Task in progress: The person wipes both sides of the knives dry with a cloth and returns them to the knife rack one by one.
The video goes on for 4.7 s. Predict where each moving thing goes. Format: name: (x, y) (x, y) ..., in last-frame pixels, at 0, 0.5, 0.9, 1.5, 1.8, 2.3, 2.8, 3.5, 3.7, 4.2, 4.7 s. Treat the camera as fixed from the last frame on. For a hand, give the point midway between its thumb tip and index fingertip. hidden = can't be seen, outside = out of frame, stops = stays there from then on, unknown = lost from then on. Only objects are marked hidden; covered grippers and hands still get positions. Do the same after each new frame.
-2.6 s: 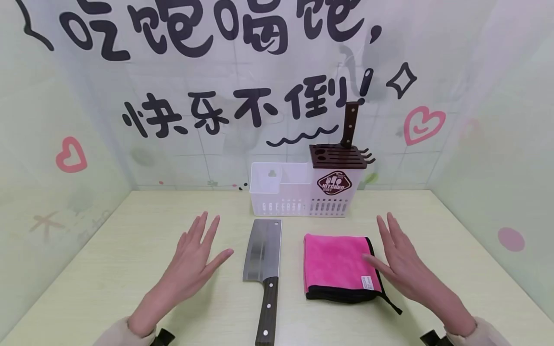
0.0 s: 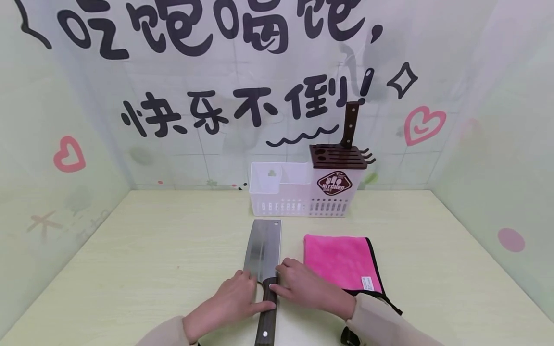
steel cleaver with dark wooden handle: (265, 265) (265, 265) (264, 265) (264, 265) (263, 264) (262, 262) (264, 260) (268, 255) (268, 254) (270, 243) (273, 227)
left hand: (256, 300) (263, 305) (266, 306) (265, 304) (262, 303) (263, 296) (263, 297) (271, 295) (273, 295) (277, 286) (278, 268)
right hand: (267, 282) (263, 280) (267, 271) (265, 277) (265, 274) (260, 275) (262, 273) (266, 270) (268, 270) (269, 262) (271, 242)

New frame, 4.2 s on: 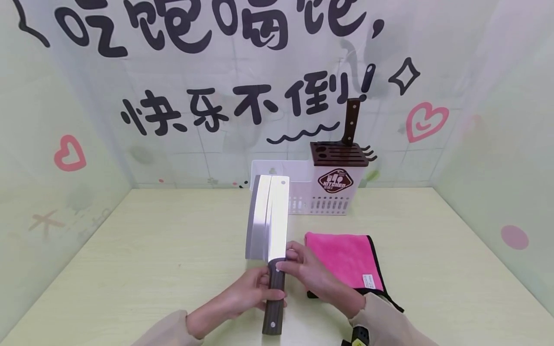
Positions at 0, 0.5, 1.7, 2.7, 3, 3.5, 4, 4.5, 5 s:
steel cleaver with dark wooden handle: (270, 241) (274, 226) (288, 218) (277, 216) (273, 215) (268, 214) (272, 217) (273, 219) (273, 222)
pink cloth with black trim: (342, 265) (342, 265) (342, 265) (342, 265) (342, 265) (340, 265) (341, 263) (340, 261) (336, 238)
left hand: (278, 284) (279, 267) (273, 268) (258, 262) (253, 262) (248, 262) (249, 264) stops
right hand: (270, 260) (271, 241) (281, 233) (281, 242) (305, 256) (327, 281) (330, 272) (333, 269) (334, 240)

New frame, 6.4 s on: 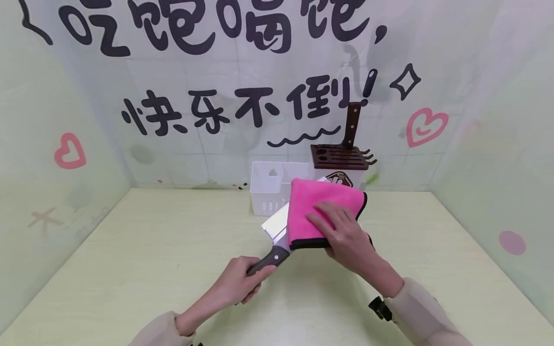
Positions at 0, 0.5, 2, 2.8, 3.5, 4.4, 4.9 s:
pink cloth with black trim: (323, 212) (327, 210) (316, 222) (322, 206) (335, 192) (310, 209) (298, 221)
right hand: (305, 225) (293, 226) (284, 240) (297, 220) (308, 200) (278, 225) (266, 234)

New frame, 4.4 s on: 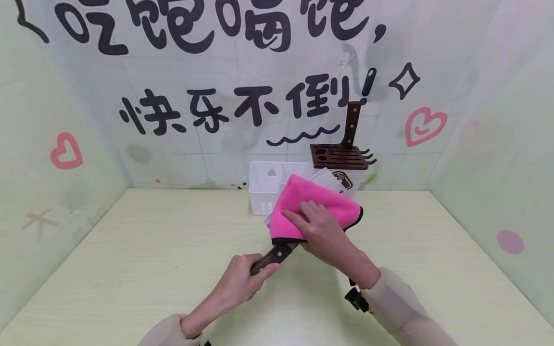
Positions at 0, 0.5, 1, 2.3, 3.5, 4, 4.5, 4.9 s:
pink cloth with black trim: (312, 209) (300, 221) (298, 223) (323, 196) (342, 185) (333, 190) (318, 198) (308, 207)
right hand: (280, 225) (268, 234) (269, 234) (293, 210) (313, 193) (303, 200) (289, 210) (277, 220)

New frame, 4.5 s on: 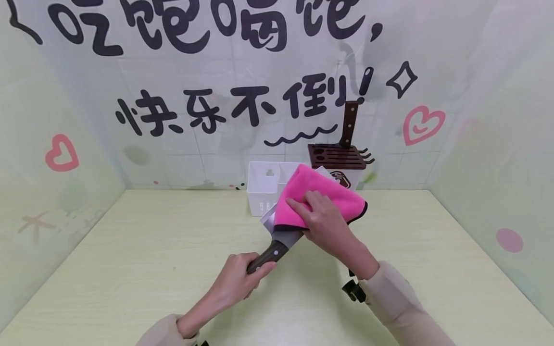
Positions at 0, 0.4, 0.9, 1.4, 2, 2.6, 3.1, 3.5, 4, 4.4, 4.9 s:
pink cloth with black trim: (316, 198) (306, 207) (297, 219) (300, 220) (317, 205) (337, 191) (346, 187) (350, 186) (351, 187) (344, 188) (326, 197)
right hand: (287, 210) (275, 220) (267, 231) (269, 231) (288, 220) (311, 204) (319, 195) (324, 193) (324, 192) (316, 195) (296, 206)

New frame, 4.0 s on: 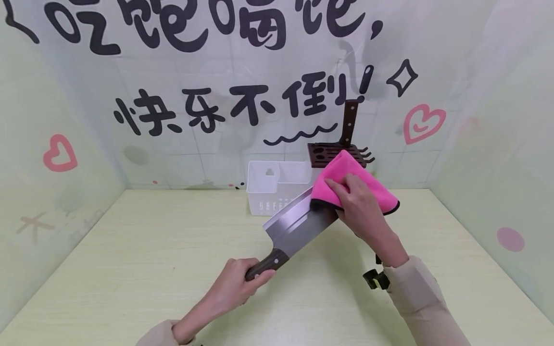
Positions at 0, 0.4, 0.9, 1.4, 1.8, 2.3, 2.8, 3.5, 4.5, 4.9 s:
pink cloth with black trim: (351, 186) (344, 188) (326, 197) (311, 208) (305, 215) (314, 208) (328, 200) (347, 190) (356, 190) (342, 195)
right hand: (324, 191) (316, 194) (296, 206) (280, 218) (275, 224) (284, 219) (299, 211) (318, 198) (327, 195) (314, 203)

